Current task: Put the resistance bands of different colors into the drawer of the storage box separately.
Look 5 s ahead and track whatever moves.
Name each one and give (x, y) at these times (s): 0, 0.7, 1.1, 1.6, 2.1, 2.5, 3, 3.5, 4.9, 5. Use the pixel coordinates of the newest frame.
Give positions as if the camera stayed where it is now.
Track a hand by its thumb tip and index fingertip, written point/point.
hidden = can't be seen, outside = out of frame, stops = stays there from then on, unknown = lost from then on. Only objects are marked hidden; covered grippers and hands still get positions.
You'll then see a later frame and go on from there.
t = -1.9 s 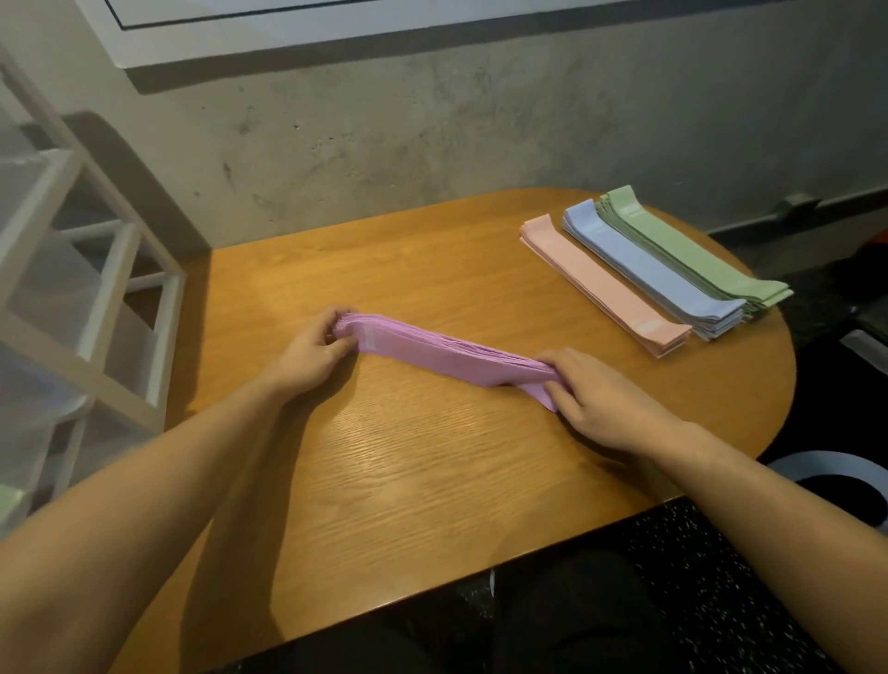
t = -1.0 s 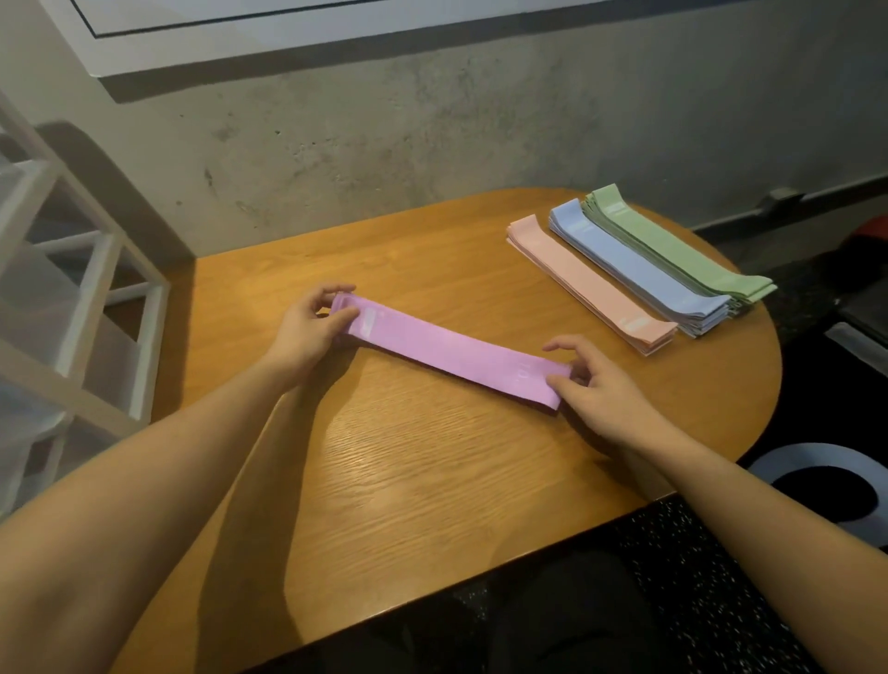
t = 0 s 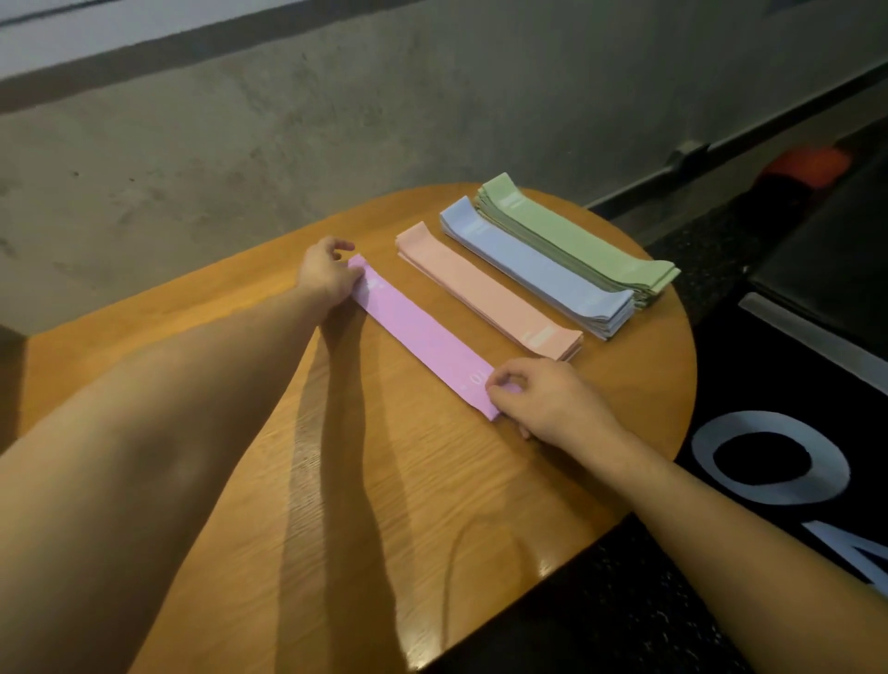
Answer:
green resistance band: outside outside outside outside outside outside outside hidden (345, 487) (345, 486)
blue resistance band: hidden outside outside hidden hidden hidden hidden hidden (251, 473) (250, 472)
left hand: (359, 263)/(352, 248) (125, 491)/(126, 455) outside unknown
right hand: (490, 382)/(490, 385) (256, 459)/(254, 462) outside outside outside outside outside unknown

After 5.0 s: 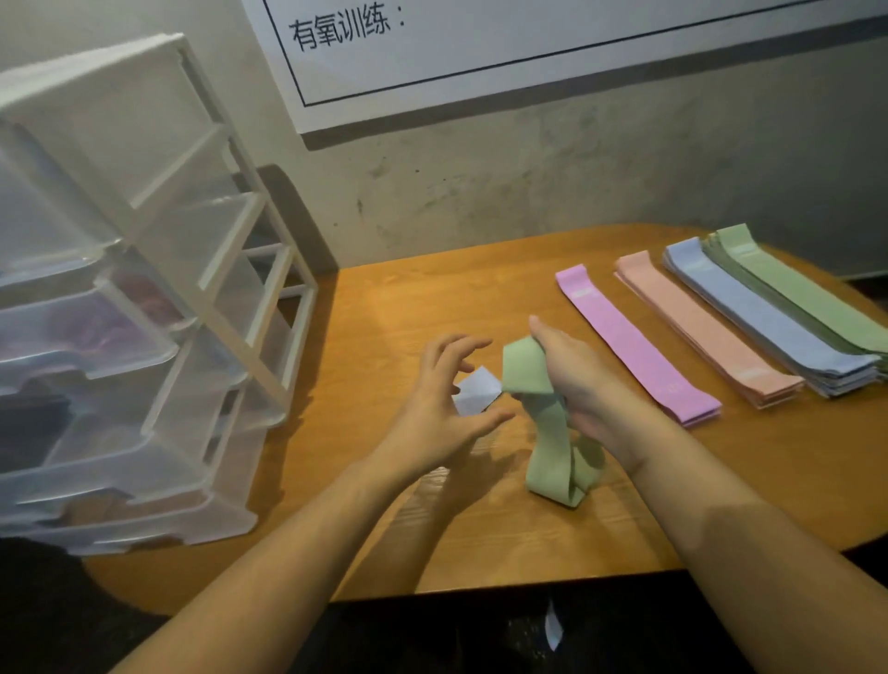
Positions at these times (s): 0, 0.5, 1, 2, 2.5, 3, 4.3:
green resistance band: (549, 424) (568, 435) (566, 370) (784, 257) (803, 286) (804, 282) (816, 291)
blue resistance band: (475, 393) (474, 404) (474, 404) (474, 404) (474, 404) (474, 404) (460, 413)
left hand: (509, 409)/(490, 340) (531, 358)/(535, 351) (503, 289)/(497, 294) (705, 192)/(698, 189) (734, 227)/(730, 225) (736, 217)/(737, 208) (465, 409)/(468, 364)
right hand: (526, 317)/(514, 343) (543, 317)/(520, 347) (541, 360)/(544, 355) (830, 326)/(830, 297) (843, 331)/(855, 308) (842, 333)/(861, 303) (526, 387)/(523, 384)

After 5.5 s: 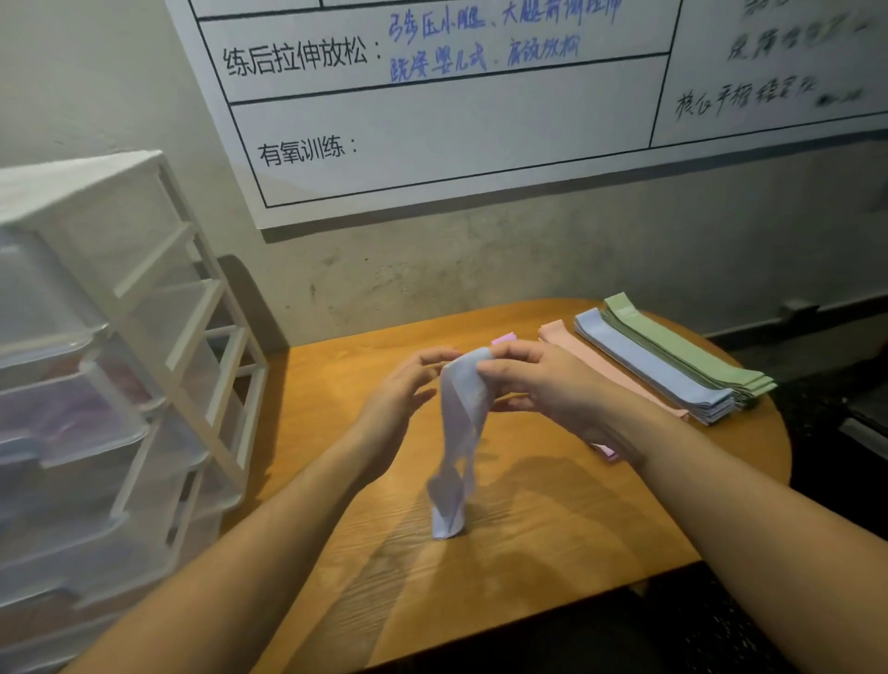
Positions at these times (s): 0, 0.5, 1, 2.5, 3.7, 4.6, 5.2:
blue resistance band: (459, 434) (525, 397) (608, 327) (642, 350) stops
left hand: (442, 374)/(464, 360) (536, 295)/(550, 297) (590, 231)/(604, 236) (591, 306)/(583, 302) (218, 350)/(222, 338) outside outside/(1, 451)
right hand: (478, 366)/(468, 372) (537, 327)/(556, 318) (593, 381)/(631, 355) (672, 380)/(680, 373) (293, 364)/(291, 351) outside outside

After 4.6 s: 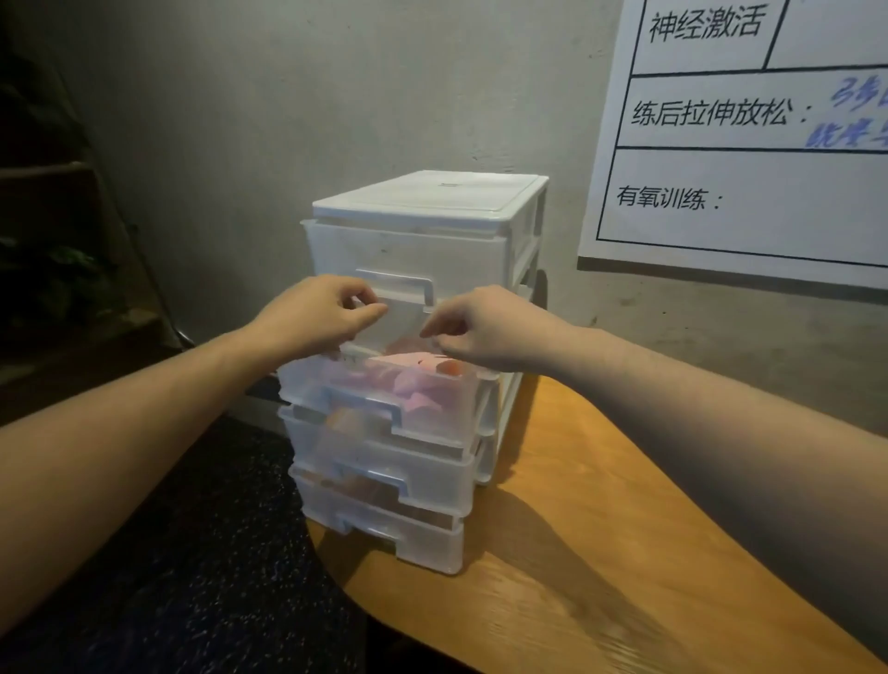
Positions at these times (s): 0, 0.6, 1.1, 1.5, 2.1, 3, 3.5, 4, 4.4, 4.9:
purple resistance band: (413, 395) (413, 395) (407, 316) (544, 276) outside (855, 551) outside outside outside outside
pink resistance band: (413, 364) (397, 373) (390, 301) (505, 252) (770, 437) (719, 581) stops
left hand: (389, 303)/(381, 311) (382, 380)/(414, 370) (386, 268)/(383, 275) (527, 176)/(527, 191) (770, 336)/(752, 353) (801, 477)/(799, 465) (846, 567)/(852, 479) outside outside outside
right hand: (430, 339)/(420, 334) (418, 376)/(414, 373) (428, 276)/(427, 282) (611, 186)/(590, 193) (881, 368)/(866, 371) (854, 488)/(849, 482) outside/(880, 478) outside/(885, 517) outside outside

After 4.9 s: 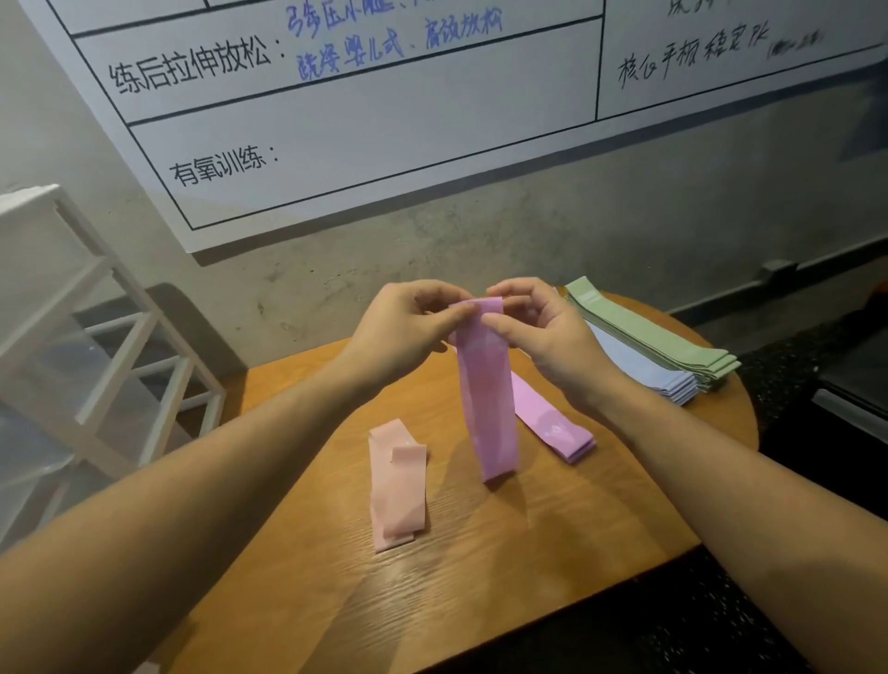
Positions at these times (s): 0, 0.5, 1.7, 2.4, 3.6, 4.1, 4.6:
purple resistance band: (487, 389) (520, 323) (506, 379) (519, 393) stops
pink resistance band: (398, 484) (398, 484) (398, 484) (397, 490) (444, 360) (501, 344) (549, 344)
left hand: (469, 305)/(475, 306) (468, 225)/(471, 233) (464, 337)/(456, 328) (414, 441)/(405, 438) (399, 254)/(392, 259) (435, 286)/(455, 270) (497, 298)/(505, 287)
right hand: (485, 319)/(485, 298) (511, 377)/(530, 315) (529, 429)/(541, 402) (444, 438)/(444, 432) (450, 345)/(461, 329) (509, 407)/(531, 369) (583, 383)/(589, 363)

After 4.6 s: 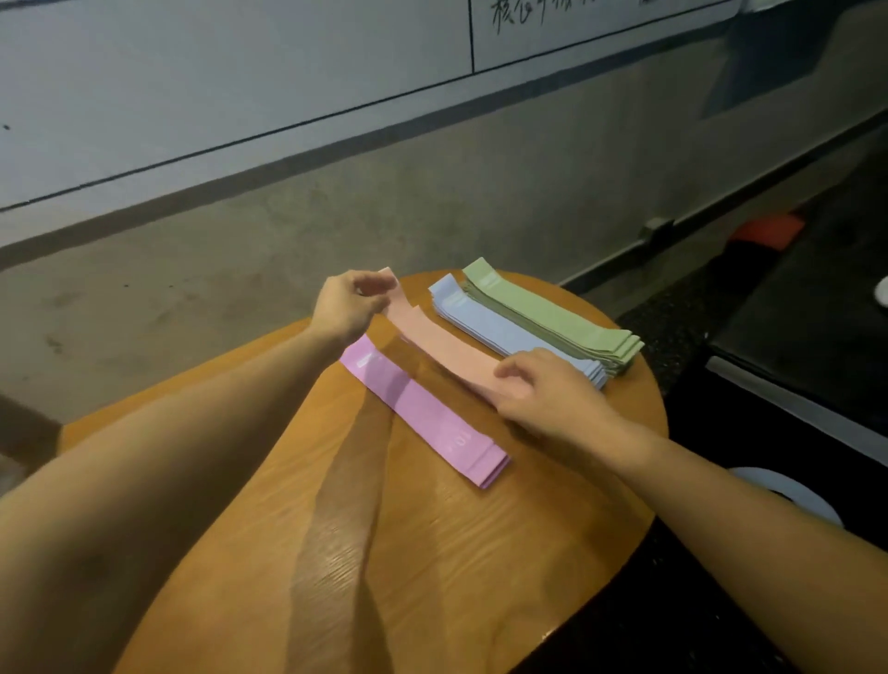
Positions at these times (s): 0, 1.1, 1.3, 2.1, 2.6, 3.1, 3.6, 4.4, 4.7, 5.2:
stack of green resistance bands: (549, 317) (549, 317) (549, 317) (553, 324) (549, 322) (545, 319) (503, 271) (227, 541) (243, 547) (239, 555)
pink resistance band: (447, 350) (469, 365) stops
left hand: (380, 299)/(389, 283) (438, 330)/(441, 321) (451, 314)/(458, 307) (498, 290)/(492, 259) (490, 295)/(493, 264) (498, 284)/(500, 245) (417, 267)/(403, 225) (142, 636)/(113, 598) (139, 643)/(118, 599) (135, 650)/(112, 628)
right hand: (489, 396)/(494, 368) (495, 401)/(507, 376) (498, 365)/(505, 348) (593, 343)/(603, 327) (594, 347)/(607, 345) (589, 353)/(600, 341) (577, 322)/(598, 300) (331, 497)/(310, 475) (336, 503)/(323, 476) (327, 517)/(334, 485)

